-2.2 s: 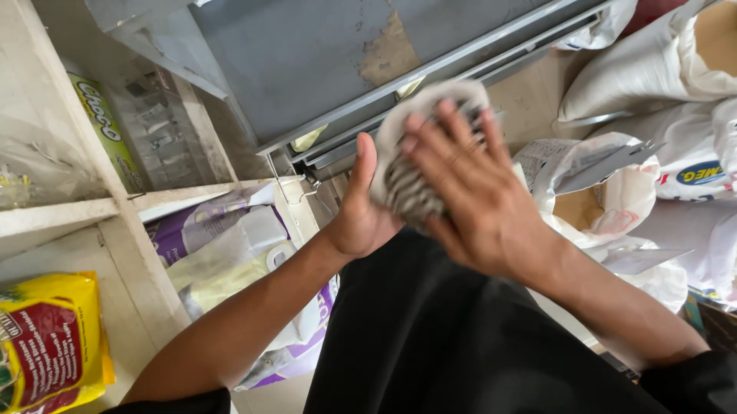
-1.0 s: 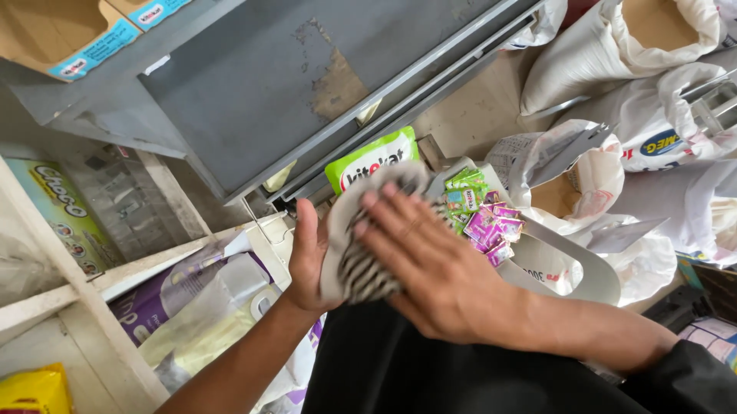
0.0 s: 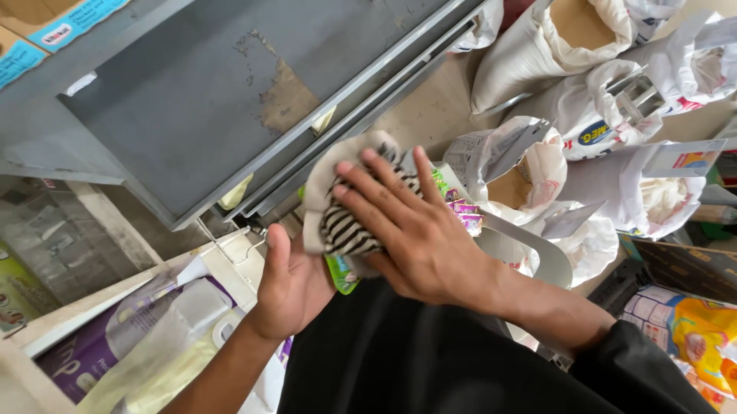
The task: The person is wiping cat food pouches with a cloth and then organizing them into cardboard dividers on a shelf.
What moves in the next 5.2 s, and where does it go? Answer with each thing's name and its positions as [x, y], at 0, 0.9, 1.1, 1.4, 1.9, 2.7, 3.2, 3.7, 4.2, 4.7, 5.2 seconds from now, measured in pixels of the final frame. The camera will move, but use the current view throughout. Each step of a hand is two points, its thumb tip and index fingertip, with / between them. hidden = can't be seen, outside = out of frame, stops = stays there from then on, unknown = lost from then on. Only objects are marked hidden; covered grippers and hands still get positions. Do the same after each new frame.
green Kitekat cat food pouch: [357, 224] [354, 214] [356, 206] [352, 208] [361, 211] hidden hidden [342, 209] [341, 208] [348, 213] [355, 214]
striped grey cloth: [357, 205] [369, 219] [353, 259] [350, 248] [349, 263] [350, 239] [350, 229] [348, 222] [356, 236] [349, 250] [347, 238]
left hand: [269, 227]/[344, 195] [268, 225]/[353, 191] [270, 219]/[355, 195] [271, 221]/[352, 193] [281, 218]/[357, 201] [290, 219]/[359, 188] [289, 215]/[361, 186] [262, 210]/[342, 182] [267, 219]/[349, 188] stops
right hand: [365, 267]/[335, 199] [380, 273]/[356, 207] [378, 296]/[341, 234] [373, 286]/[341, 221] [373, 300]/[333, 235] [366, 287]/[324, 228] [369, 285]/[327, 228] [363, 277]/[331, 217] [378, 278]/[342, 219] [376, 288]/[323, 241] [375, 287]/[321, 235]

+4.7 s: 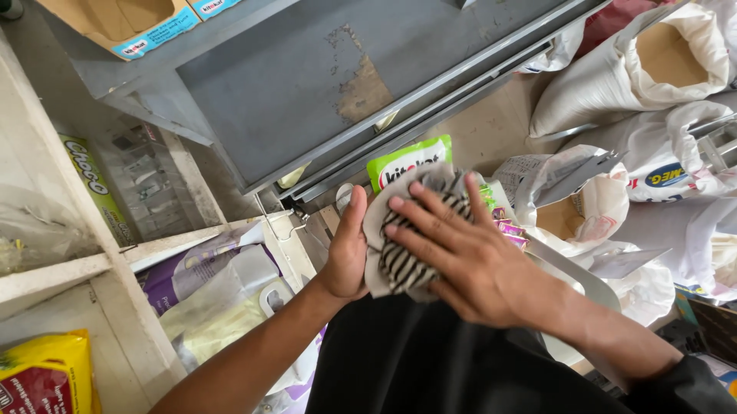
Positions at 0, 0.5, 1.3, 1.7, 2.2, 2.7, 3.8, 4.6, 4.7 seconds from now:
green Kitekat cat food pouch: [418, 198] [423, 200] [407, 189] [405, 185] [407, 186] [398, 183] [402, 184] [411, 191] [412, 192]
striped grey cloth: [415, 232] [414, 221] [409, 210] [411, 231] [404, 236] [413, 218] [421, 206] [413, 202] [406, 232]
left hand: [349, 187]/[420, 178] [343, 186]/[420, 177] [318, 183]/[404, 166] [326, 178]/[403, 168] [328, 178]/[403, 168] [352, 180]/[404, 170] [335, 178]/[410, 166] [355, 180]/[419, 168] [357, 182]/[419, 173]
right hand: [432, 274]/[395, 218] [430, 273]/[394, 212] [418, 268]/[395, 206] [423, 267]/[398, 206] [417, 283]/[386, 224] [422, 268]/[398, 207] [428, 260]/[408, 197] [417, 255]/[396, 201] [412, 275]/[386, 221]

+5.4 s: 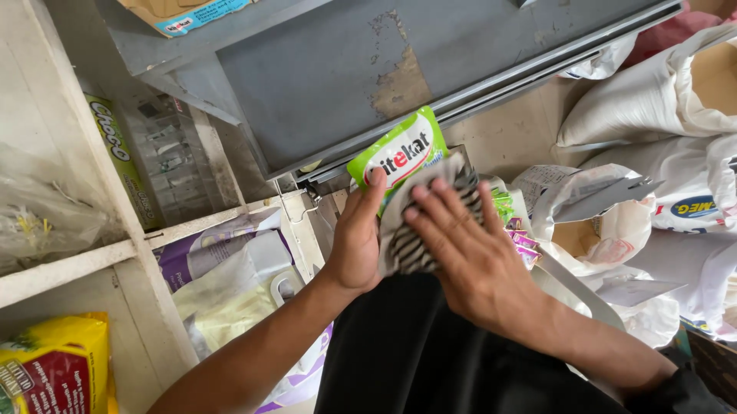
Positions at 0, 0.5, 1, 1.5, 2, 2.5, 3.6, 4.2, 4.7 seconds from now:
striped grey cloth: [426, 219] [425, 220] [441, 208] [442, 235] [440, 238] [558, 207] [452, 229] [456, 224] [461, 218]
left hand: [377, 172]/[419, 161] [362, 164]/[402, 146] [380, 166]/[426, 154] [383, 168]/[449, 158] [371, 157]/[440, 140] [367, 155]/[430, 133] [364, 154]/[424, 133] [365, 156]/[424, 134] [365, 161]/[426, 140]
right hand: [442, 259]/[414, 207] [439, 251]/[409, 205] [447, 251]/[423, 209] [457, 280]/[434, 226] [445, 280]/[431, 229] [548, 234]/[555, 182] [462, 272]/[441, 219] [470, 267]/[453, 214] [468, 260]/[452, 212]

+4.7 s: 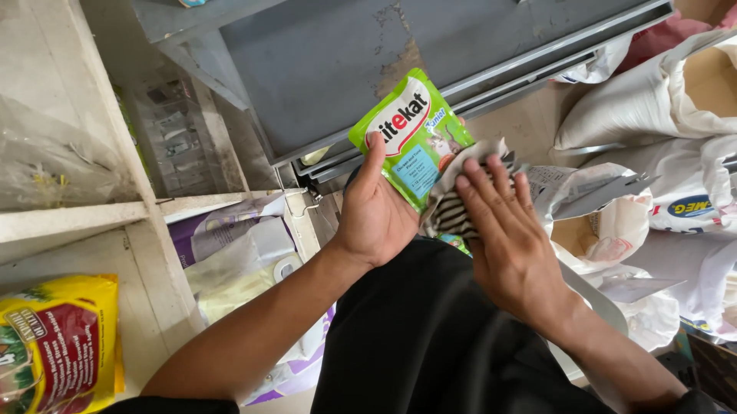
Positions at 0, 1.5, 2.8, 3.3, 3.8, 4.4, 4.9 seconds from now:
green Kitekat cat food pouch: [416, 143] [427, 156] hidden [440, 170] [449, 184] [439, 158] [411, 142]
striped grey cloth: [466, 193] [457, 214] [441, 184] [431, 182] [460, 161] [437, 203] [450, 201]
left hand: [372, 135]/[433, 116] [386, 144]/[428, 133] [376, 148]/[456, 145] [355, 146]/[442, 138] [370, 147]/[456, 138] [353, 141]/[436, 115] [338, 133]/[402, 98]
right hand: [473, 237]/[458, 186] [472, 243]/[439, 207] [437, 227]/[432, 166] [426, 235]/[418, 172] [441, 208]/[452, 141] [441, 248]/[429, 185] [452, 244]/[444, 190]

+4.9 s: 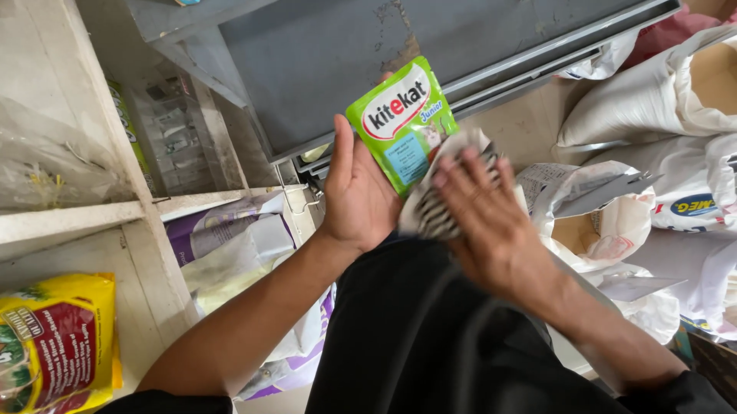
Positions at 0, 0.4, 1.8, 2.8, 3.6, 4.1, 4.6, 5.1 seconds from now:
green Kitekat cat food pouch: [408, 129] [416, 137] [474, 156] [449, 177] [456, 164] [451, 162] [456, 162] [459, 178]
striped grey cloth: [447, 190] [443, 213] [534, 170] [456, 163] [449, 175] [446, 204] [453, 196] [464, 169]
left hand: [333, 119]/[399, 84] [364, 123]/[417, 107] [433, 159]/[422, 111] [381, 140]/[460, 133] [381, 146]/[459, 142] [394, 150]/[460, 148] [386, 146]/[460, 142] [398, 153]/[467, 146]
right hand: [449, 234]/[441, 177] [450, 247]/[427, 198] [501, 178]/[494, 169] [445, 214]/[449, 146] [448, 234]/[439, 161] [455, 252]/[444, 181] [461, 239]/[455, 165] [456, 221]/[451, 152]

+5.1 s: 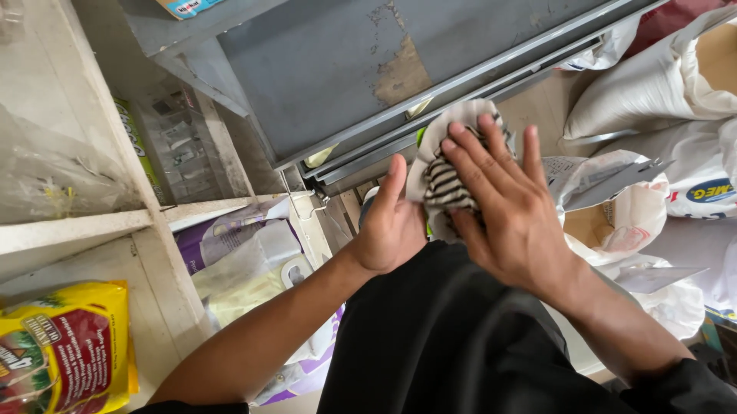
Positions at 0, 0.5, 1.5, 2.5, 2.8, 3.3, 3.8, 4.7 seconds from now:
green Kitekat cat food pouch: [455, 178] [443, 158] [445, 161] [420, 143] [423, 141] [426, 144] [411, 141] [410, 139]
striped grey cloth: [458, 169] [448, 191] [440, 207] [436, 174] [443, 172] [427, 187] [431, 217] [439, 213]
left hand: [392, 157]/[461, 145] [373, 150]/[452, 143] [378, 155]/[448, 146] [351, 148]/[423, 130] [353, 146]/[424, 127] [369, 147]/[438, 134] [348, 140]/[415, 120] [363, 135]/[420, 120]
right hand: [454, 221]/[443, 152] [452, 244]/[430, 188] [446, 246]/[427, 182] [443, 236]/[425, 171] [445, 231]/[430, 165] [437, 236]/[419, 176] [442, 256]/[421, 195] [452, 246]/[429, 195]

